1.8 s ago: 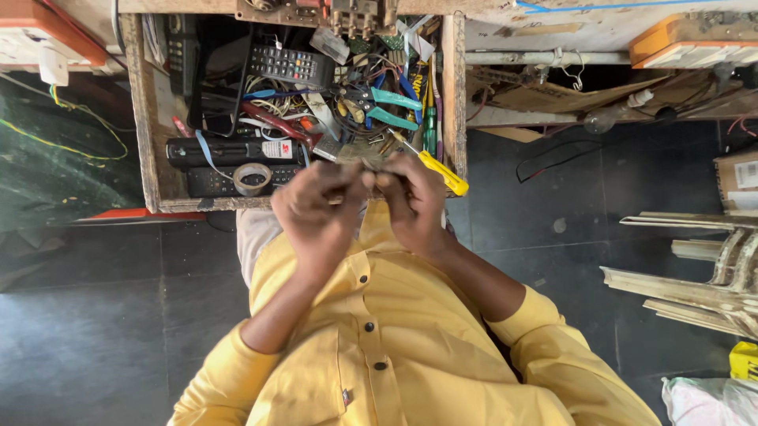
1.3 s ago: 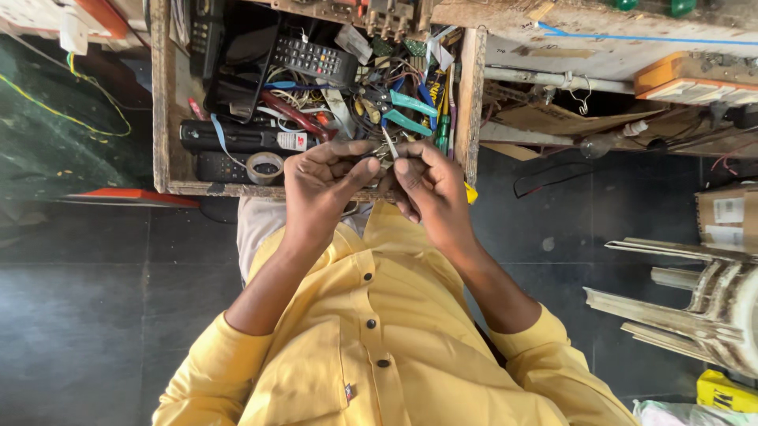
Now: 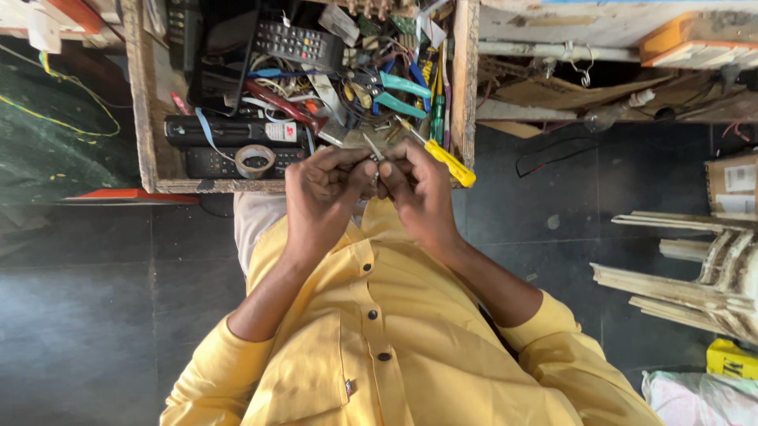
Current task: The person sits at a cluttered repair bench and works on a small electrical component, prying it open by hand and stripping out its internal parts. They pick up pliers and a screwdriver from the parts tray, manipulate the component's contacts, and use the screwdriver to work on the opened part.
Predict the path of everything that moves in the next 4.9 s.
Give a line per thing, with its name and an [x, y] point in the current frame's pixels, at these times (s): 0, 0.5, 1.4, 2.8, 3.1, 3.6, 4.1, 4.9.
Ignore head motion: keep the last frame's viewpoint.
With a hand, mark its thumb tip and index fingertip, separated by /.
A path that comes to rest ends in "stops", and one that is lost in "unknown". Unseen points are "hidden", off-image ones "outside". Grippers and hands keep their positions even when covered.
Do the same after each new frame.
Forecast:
small black electronic component with metal legs: [374, 160] [373, 162] [367, 155] hidden hidden [317, 111] [409, 14] [427, 7]
thin metal blade: [373, 147] [374, 149] [388, 130] [380, 118] [357, 127] hidden hidden hidden
round yellow flux tin: hidden hidden hidden hidden outside outside outside [443, 46]
left hand: [370, 165]/[370, 152] [370, 169]/[372, 160] [361, 157]/[367, 154] [357, 149]/[353, 136] [256, 89]/[253, 75] [312, 121]/[304, 92] [402, 29]/[399, 2] [423, 16]/outside
right hand: [379, 163]/[380, 166] [389, 163]/[392, 172] [397, 151]/[391, 156] [391, 136]/[389, 125] [365, 134]/[366, 119] outside [478, 29]/outside [438, 86]/outside

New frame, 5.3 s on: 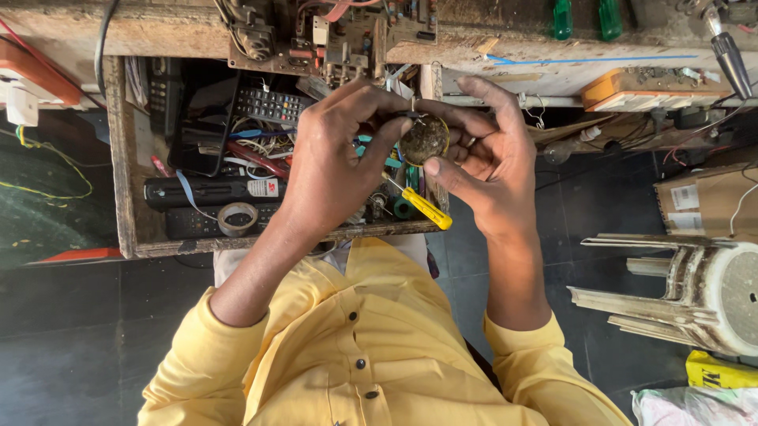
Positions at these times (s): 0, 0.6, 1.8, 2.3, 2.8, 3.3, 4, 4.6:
small black electronic component with metal legs: [406, 116] [403, 114] [363, 133] [323, 172] [322, 174] [318, 171] [324, 174] [332, 162]
round yellow flux tin: [423, 138] [419, 141] [504, 22] outside outside outside outside hidden
black-handled soldering iron: [725, 50] [725, 50] [725, 50] [725, 50] [712, 47] outside outside [655, 111]
left hand: [402, 123]/[400, 105] [394, 120]/[391, 103] [359, 138]/[359, 118] [319, 179]/[318, 162] [318, 181]/[318, 164] [315, 177]/[313, 160] [323, 181]/[320, 166] [327, 170]/[330, 160]
right hand: [430, 165]/[466, 85] [428, 170]/[460, 88] [476, 25]/outside [518, 19]/[532, 10] [724, 56]/[704, 63] outside/[746, 66] outside [706, 117]/[670, 114]

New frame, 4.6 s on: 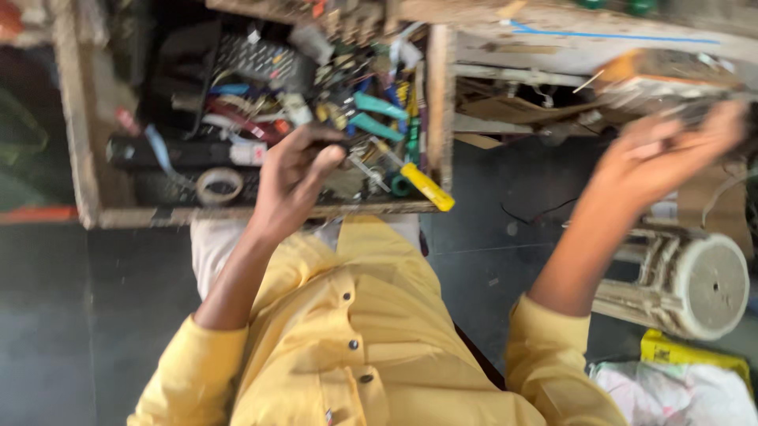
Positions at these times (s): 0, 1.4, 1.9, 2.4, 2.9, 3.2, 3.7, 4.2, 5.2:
small black electronic component with metal legs: [343, 144] [347, 159] [351, 163] [351, 159] [347, 155] [343, 154] [347, 153] [349, 152] [353, 152]
black-handled soldering iron: [687, 109] [425, 140] [423, 139] [427, 139] stops
right hand: [739, 120]/[700, 113] [473, 115]/[461, 124] [467, 115]/[457, 121] [470, 116]/[461, 121] stops

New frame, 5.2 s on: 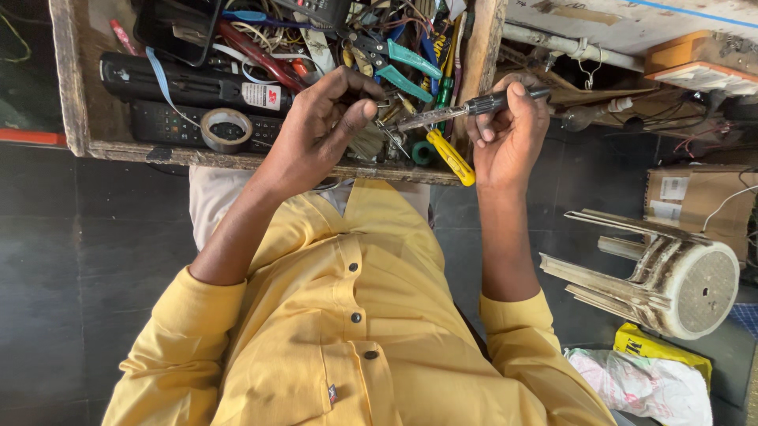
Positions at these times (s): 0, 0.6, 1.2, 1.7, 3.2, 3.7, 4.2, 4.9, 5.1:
small black electronic component with metal legs: [378, 114] [375, 112] [352, 134] hidden hidden hidden hidden hidden hidden
black-handled soldering iron: [475, 106] [475, 109] outside hidden hidden hidden hidden hidden hidden
wooden drawer full of tools: [277, 65] [277, 65] [277, 65] [277, 65] [292, 92] [297, 81] stops
grey remote with pale buttons: hidden hidden hidden outside outside [115, 12] [210, 27] [310, 65] [304, 70]
black smartphone: [178, 26] [178, 26] [178, 26] [178, 26] [178, 26] [178, 26] [178, 26] [147, 22] [133, 22]
black remote with red power button: [308, 7] [308, 7] [308, 7] [308, 7] [308, 7] [308, 7] [308, 7] [308, 7] [232, 63]
left hand: [373, 108]/[377, 96] [370, 110]/[373, 102] [352, 127]/[357, 115] [307, 132]/[315, 100] [276, 229]/[267, 199] [82, 122]/[78, 80] [16, 61]/outside [200, 97]/outside [157, 76]/outside
right hand: [521, 85]/[507, 93] [516, 92]/[502, 97] outside unknown

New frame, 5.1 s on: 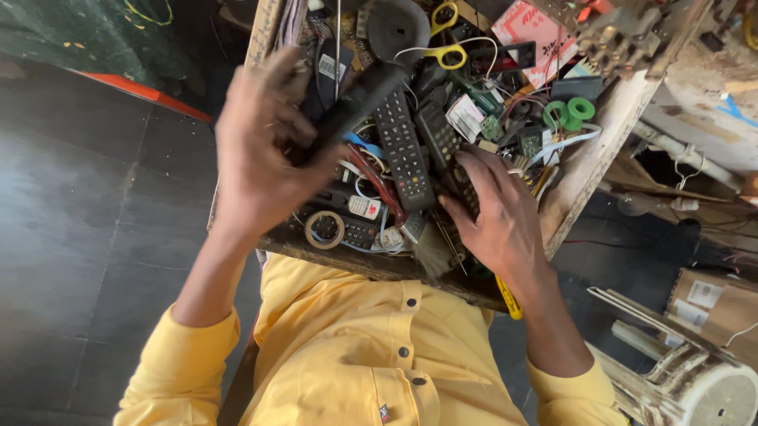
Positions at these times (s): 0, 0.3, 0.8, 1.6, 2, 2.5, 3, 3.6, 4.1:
small black electronic component with metal legs: hidden hidden hidden hidden hidden hidden [360, 253] [363, 275] [363, 257]
wooden drawer full of tools: [417, 148] [417, 148] [417, 148] [417, 148] [417, 148] [417, 148] [417, 148] [417, 148] [403, 168]
grey remote with pale buttons: [448, 154] [446, 149] [447, 179] stops
black smartphone: [349, 109] [331, 108] [345, 261] outside outside stops
yellow-handled scissors: [444, 37] [444, 37] [444, 37] [444, 37] [429, 90] [364, 97] [364, 97] [364, 97] hidden
small aluminium heat sink: hidden hidden hidden hidden hidden hidden hidden [521, 201] [502, 327]
left hand: [335, 146]/[291, 43] [327, 146]/[291, 57] [307, 253]/[268, 158] [381, 96]/[410, 24] [386, 89]/[417, 26] [349, 133]/[327, 55] [360, 287]/[373, 256] [372, 307]/[382, 289] [375, 301]/[376, 273]
right hand: [447, 197]/[462, 156] [444, 188]/[458, 151] [430, 258]/[435, 199] outside [455, 285]/[429, 255] unknown

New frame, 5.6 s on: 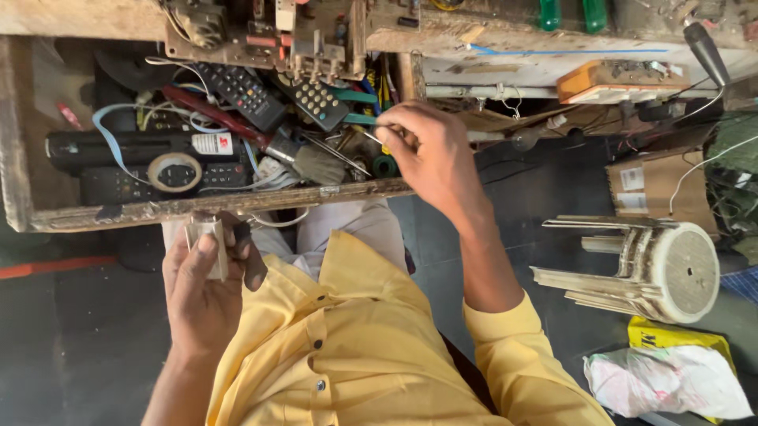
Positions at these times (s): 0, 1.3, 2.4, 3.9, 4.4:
small aluminium heat sink: [207, 245] [241, 219] [263, 236] [274, 272] [274, 275]
blue-handled pliers: hidden hidden [390, 101] [374, 240] [373, 273]
left hand: [206, 248]/[230, 229] [241, 224]/[250, 219] [260, 233]/[266, 228] [287, 269]/[271, 272] [277, 275]/[283, 281]
right hand: [382, 138]/[388, 129] [362, 104]/[377, 84] [437, 131]/[439, 113] [369, 272]/[363, 255] [373, 302]/[358, 287]

